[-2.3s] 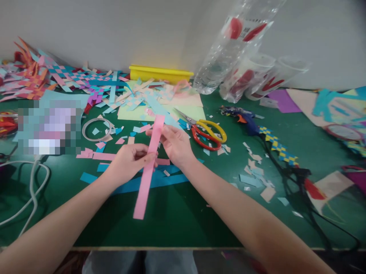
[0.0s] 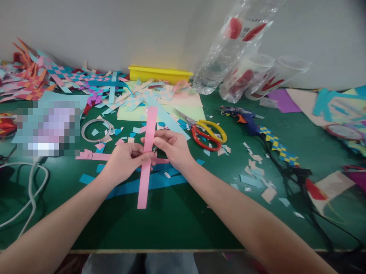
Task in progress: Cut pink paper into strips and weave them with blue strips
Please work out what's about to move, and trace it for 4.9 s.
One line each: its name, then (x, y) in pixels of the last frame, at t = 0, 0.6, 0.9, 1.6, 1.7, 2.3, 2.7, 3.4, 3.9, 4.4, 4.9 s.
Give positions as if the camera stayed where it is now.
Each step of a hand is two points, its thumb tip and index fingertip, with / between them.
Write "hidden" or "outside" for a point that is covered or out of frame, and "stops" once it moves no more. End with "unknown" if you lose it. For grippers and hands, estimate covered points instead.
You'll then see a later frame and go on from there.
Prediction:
pink paper strip: (147, 156) (158, 142) (162, 135) (170, 124) (170, 125) (153, 120) (137, 153) (126, 154) (127, 154) (120, 151) (120, 152)
red and yellow scissors: (201, 129) (201, 129) (201, 129) (201, 129) (201, 129) (201, 129) (201, 129) (200, 128) (206, 121) (195, 137) (192, 146)
left hand: (157, 154)/(153, 161) (160, 162)/(156, 169) (158, 162)/(156, 170) (151, 147)/(150, 152) (149, 145)/(148, 148) (112, 118)/(108, 106) (92, 120)/(101, 110) (148, 151)/(148, 150) (145, 150)/(148, 149) (136, 143)/(140, 143) (138, 144)/(142, 143)
right hand: (154, 139)/(149, 137) (161, 129)/(161, 129) (166, 124)/(166, 127) (163, 127)/(165, 130) (163, 127)/(165, 129) (192, 110)/(188, 119) (164, 142)/(171, 155) (200, 134)/(205, 126) (203, 129)/(212, 120) (191, 148)/(197, 130) (194, 155)/(192, 140)

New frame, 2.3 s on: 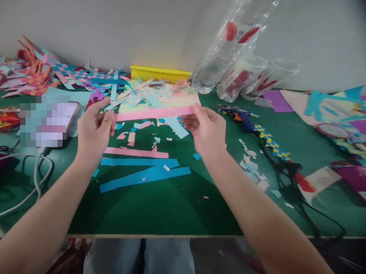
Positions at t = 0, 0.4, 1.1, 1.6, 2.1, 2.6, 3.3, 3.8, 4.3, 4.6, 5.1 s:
pink paper strip: (154, 113) (139, 146) (128, 147) (128, 147) (122, 145) stops
red and yellow scissors: (200, 125) (200, 125) (198, 124) (204, 117) (193, 132) (191, 141) (188, 145) (189, 145) (189, 145) (190, 146) (186, 147)
left hand: (116, 112)/(111, 101) (98, 111)/(106, 102) (149, 144)/(149, 144) (146, 143)/(149, 143) (137, 137)/(141, 137) (139, 138)/(143, 138) (140, 138)/(144, 139) (154, 150)/(161, 142) (155, 154)/(161, 143) (155, 155)/(161, 143) (158, 157)/(160, 142)
right hand: (191, 104)/(187, 114) (164, 135)/(170, 147) (198, 131)/(203, 123) (201, 125)/(210, 117) (190, 143)/(195, 126) (193, 149)/(191, 135) (192, 153)/(187, 138) (193, 154)/(185, 139) (193, 155)/(187, 140) (195, 155)/(188, 141) (188, 155)/(183, 142)

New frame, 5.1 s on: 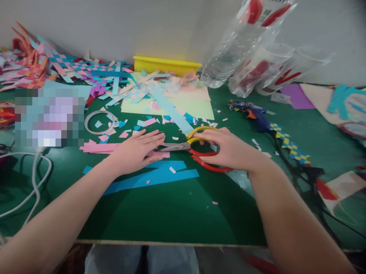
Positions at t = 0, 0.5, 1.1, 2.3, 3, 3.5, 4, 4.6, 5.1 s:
pink paper strip: (124, 147) (124, 147) (124, 147) (134, 146) (143, 148) (143, 149) (142, 149) (141, 145) (140, 149)
pink paper strip: (130, 153) (130, 153) (130, 153) (130, 153) (137, 154) (137, 155) (137, 155) hidden hidden
left hand: (163, 158)/(165, 141) (164, 160)/(165, 141) (165, 160)/(166, 140) (142, 137)/(146, 140) (151, 144)/(163, 141) (146, 148)/(173, 142) (149, 148)/(170, 141) (151, 145)/(157, 145) (156, 147)/(159, 145)

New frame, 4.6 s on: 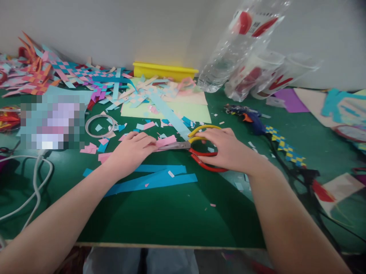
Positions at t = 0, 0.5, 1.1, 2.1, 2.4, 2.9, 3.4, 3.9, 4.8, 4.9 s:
red and yellow scissors: (193, 145) (193, 148) (191, 148) (190, 148) (192, 147) (191, 147) (187, 149) stops
left hand: (150, 148)/(156, 148) (154, 150)/(158, 148) (142, 149)/(168, 138) (148, 149)/(169, 143) (149, 147)/(166, 138) (148, 144)/(154, 141) (151, 145)/(154, 141) (149, 147)/(154, 142) stops
right hand: (194, 155)/(193, 139) (196, 158)/(191, 143) (195, 159)/(189, 144) (196, 158)/(187, 143) (196, 156)/(190, 142) (194, 157)/(189, 142) (189, 159)/(185, 144) (190, 160)/(184, 147) stops

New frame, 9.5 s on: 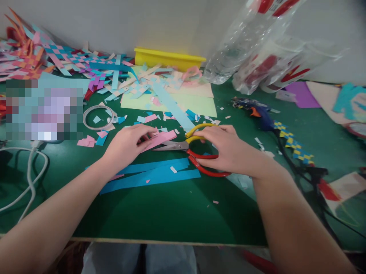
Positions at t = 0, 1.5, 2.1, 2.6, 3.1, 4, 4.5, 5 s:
pink paper strip: (142, 146) (142, 148) (143, 147) (142, 148) (143, 146) (140, 124) (121, 109) (114, 105)
red and yellow scissors: (191, 146) (190, 152) (185, 155) (201, 132) (213, 114) (214, 113) (215, 114) (214, 117)
left hand: (151, 139)/(157, 134) (146, 142)/(165, 140) (149, 141)/(166, 141) (139, 128)/(150, 122) (150, 149)/(145, 148) (142, 118)/(141, 122) (118, 105)/(117, 104) (107, 100)/(104, 103)
right hand: (193, 158)/(190, 141) (195, 161)/(187, 146) (191, 162)/(182, 148) (202, 144)/(201, 126) (210, 128)/(219, 109) (208, 127)/(222, 111) (209, 128)/(224, 105) (209, 132)/(225, 103)

